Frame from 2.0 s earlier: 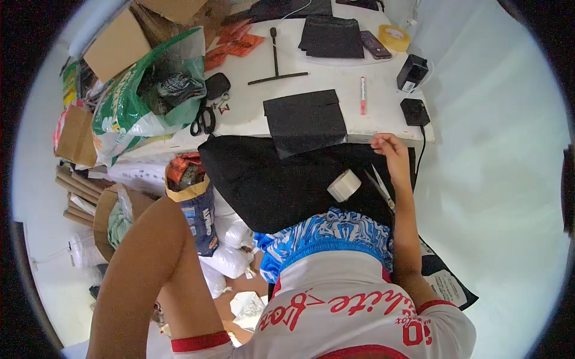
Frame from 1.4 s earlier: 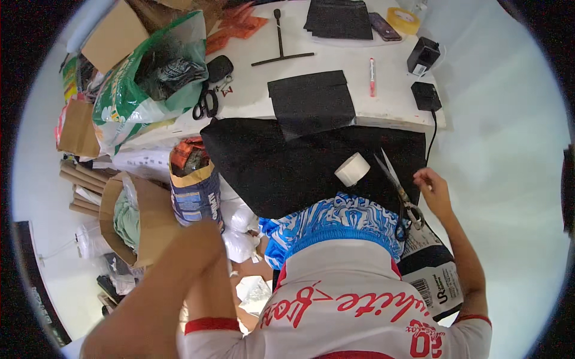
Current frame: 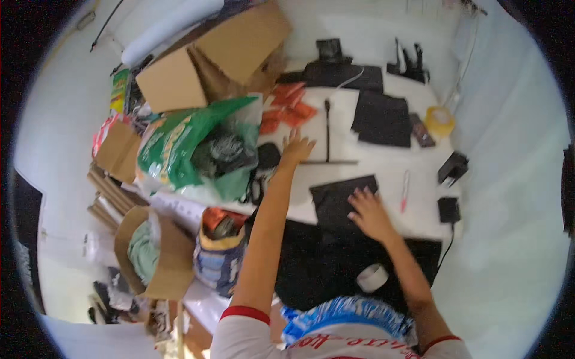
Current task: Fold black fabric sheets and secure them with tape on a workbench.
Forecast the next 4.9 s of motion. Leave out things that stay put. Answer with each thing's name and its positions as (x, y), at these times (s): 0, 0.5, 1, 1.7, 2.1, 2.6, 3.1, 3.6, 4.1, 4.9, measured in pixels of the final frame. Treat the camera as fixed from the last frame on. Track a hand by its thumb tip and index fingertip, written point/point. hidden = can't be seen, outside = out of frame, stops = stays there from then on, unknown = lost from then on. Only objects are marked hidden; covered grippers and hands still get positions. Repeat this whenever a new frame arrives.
black plastic mailer bag: (346, 207) (358, 188) (358, 197) (357, 199) (352, 194) (352, 209) (352, 203) (358, 195) (364, 197) (358, 196)
orange packet in clear wrap: (299, 114) (320, 114) (407, 211) (450, 230) (424, 224) (428, 230) (424, 233) (427, 232) (412, 217) (401, 209)
left hand: (316, 144)/(308, 139) (314, 129)/(313, 123) (357, 232)/(363, 222) (347, 232)/(346, 227) (350, 225)/(344, 222) (351, 231)/(351, 225) (359, 242)/(365, 219) (357, 229)/(357, 224) (369, 231)/(364, 228) (369, 234)/(363, 229)
right hand: (353, 215)/(353, 198) (379, 185)/(363, 180) (433, 218)/(417, 207) (464, 243)/(461, 233) (443, 231)/(432, 212) (445, 239)/(435, 219) (441, 241)/(429, 224) (443, 240)/(432, 226) (432, 230)/(419, 210) (421, 215)/(410, 205)

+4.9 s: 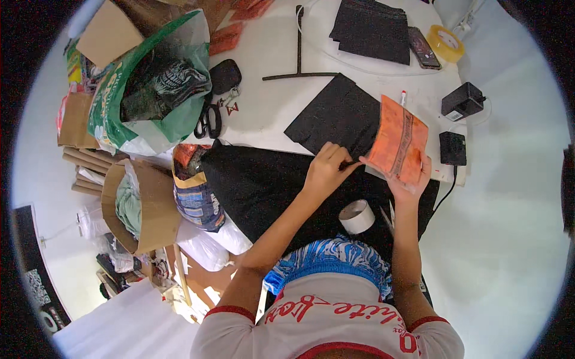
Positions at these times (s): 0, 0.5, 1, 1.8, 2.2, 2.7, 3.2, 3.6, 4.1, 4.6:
black plastic mailer bag: (336, 118) (338, 119) (335, 118) (340, 124) (351, 123) (349, 140) (335, 163) (341, 163) (332, 165) (332, 165)
orange packet in clear wrap: (397, 142) (403, 145) (398, 138) (398, 140) (370, 183) hidden hidden hidden hidden hidden
left hand: (352, 167)/(344, 161) (356, 166)/(346, 163) (346, 155)/(343, 154) (322, 131)/(327, 129) (321, 125)/(324, 120) (368, 174)/(369, 161) (267, 122)/(285, 107) (296, 138)/(304, 117) (277, 134)/(282, 106) (281, 144)/(292, 132)
right hand: (422, 153)/(408, 137) (427, 159)/(411, 139) (423, 150)/(409, 132) (427, 154)/(414, 139) (396, 190)/(383, 166) (371, 146)/(362, 134) (349, 157)/(346, 139) (355, 158)/(346, 141) (353, 143)/(344, 129) (356, 139)/(346, 128)

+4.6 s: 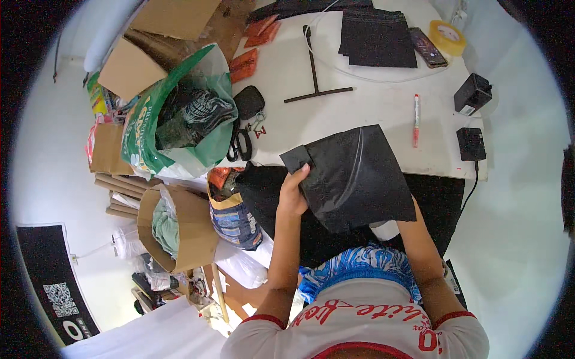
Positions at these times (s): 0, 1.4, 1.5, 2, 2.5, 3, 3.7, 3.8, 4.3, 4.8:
black plastic mailer bag: (350, 178) (347, 160) (348, 160) (337, 156) (348, 191) (348, 162) (352, 146) (351, 148) (354, 141) (355, 145)
left hand: (303, 164)/(312, 152) (293, 171)/(309, 152) (293, 171)/(309, 152) (259, 188)/(282, 155) (281, 181)/(298, 157) (295, 151)/(305, 143) (308, 138)/(313, 136) (306, 137)/(314, 130) (304, 130)/(313, 130) (312, 138)/(317, 137)
right hand: (370, 151)/(360, 142) (406, 172)/(375, 168) (409, 172)/(378, 167) (369, 157)/(375, 160) (356, 190)/(351, 122) (363, 151)/(364, 135) (382, 131)/(378, 122) (381, 131)/(369, 120) (397, 119)/(373, 120) (394, 124)/(380, 129)

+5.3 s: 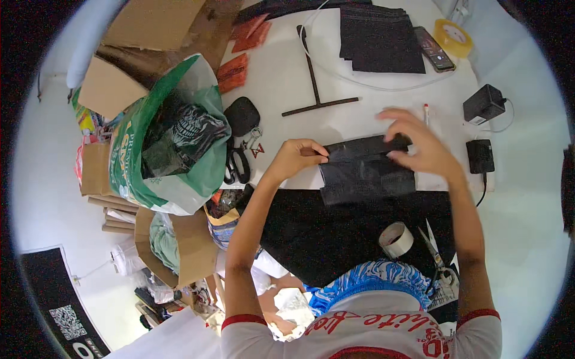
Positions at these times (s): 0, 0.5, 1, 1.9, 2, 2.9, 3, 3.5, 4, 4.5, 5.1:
black plastic mailer bag: (367, 171) (358, 162) (356, 161) (352, 165) (350, 165) (347, 165) (349, 165) (363, 164) (377, 177) stops
black T-shaped metal tool: (314, 83) (314, 83) (314, 83) (314, 83) (308, 83) (336, 96) (338, 96) (344, 100) stops
left hand: (323, 160)/(325, 155) (317, 153)/(319, 146) (345, 160)/(338, 142) (337, 166)/(332, 150) (337, 166)/(333, 151) (335, 166)/(331, 153) (337, 165)/(333, 152) (348, 169)/(343, 154) (399, 255)/(409, 233) (403, 270)/(403, 229) (396, 267)/(403, 261)
right hand: (399, 155)/(391, 141) (357, 154)/(348, 141) (355, 153)/(351, 144) (345, 117)/(348, 113) (314, 104)/(325, 98) (339, 124)/(349, 123) (341, 123)/(352, 125) (413, 123)/(407, 120) (443, 265)/(437, 263) (401, 275)/(407, 251) (401, 282)/(406, 260)

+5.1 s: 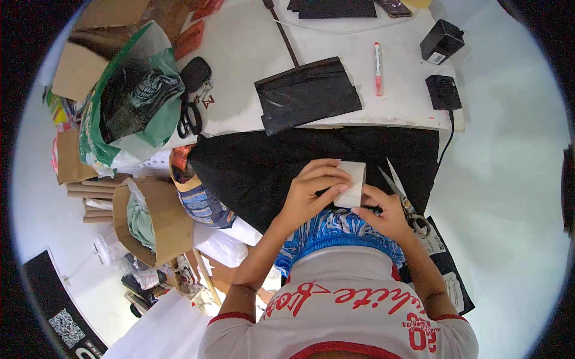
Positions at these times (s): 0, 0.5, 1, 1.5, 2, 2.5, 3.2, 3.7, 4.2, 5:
whitish roll of clear tape: (350, 184) (344, 187) (348, 188) (345, 188) (347, 186) (350, 206) (337, 184) (347, 190) (354, 177) (357, 186)
large metal tailor's scissors: (405, 202) (405, 202) (405, 202) (405, 202) (405, 202) (405, 202) (405, 202) (405, 202) (405, 202) (433, 211)
strip of clear tape: hidden hidden hidden hidden hidden (335, 167) (326, 151) (327, 151) (356, 141) (383, 188)
left hand: (342, 189)/(349, 182) (336, 183)/(341, 183) (337, 189)/(344, 182) (333, 171)/(316, 133) (337, 172)/(323, 135) (320, 151)/(316, 122) (304, 120)/(299, 90) (292, 106)/(290, 74) (323, 92)/(325, 56) (393, 162)/(410, 130)
right hand: (355, 213)/(356, 186) (355, 209)/(351, 181) (357, 203)/(353, 178) (357, 205)/(352, 180) (356, 203)/(352, 181) (361, 223)/(361, 218) (337, 195)/(336, 188) (351, 211)/(348, 200) (366, 214)/(362, 199) (426, 252)/(443, 231)

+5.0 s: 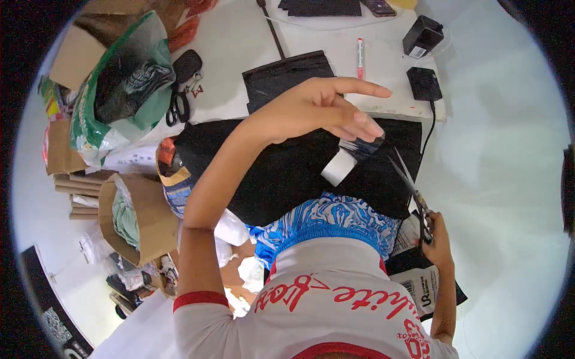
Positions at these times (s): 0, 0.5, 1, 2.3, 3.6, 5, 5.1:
large metal tailor's scissors: (418, 197) (386, 195) (382, 190) (379, 185) (396, 176) hidden hidden
strip of clear tape: (361, 146) (356, 154) hidden (349, 151) (347, 147) (271, 67) (267, 69)
right hand: (413, 239)/(429, 216) (397, 239)/(412, 211) (395, 234)/(409, 206) (401, 226)/(406, 204) (369, 133)/(361, 122) (316, 50)/(318, 49) (310, 51)/(313, 50)

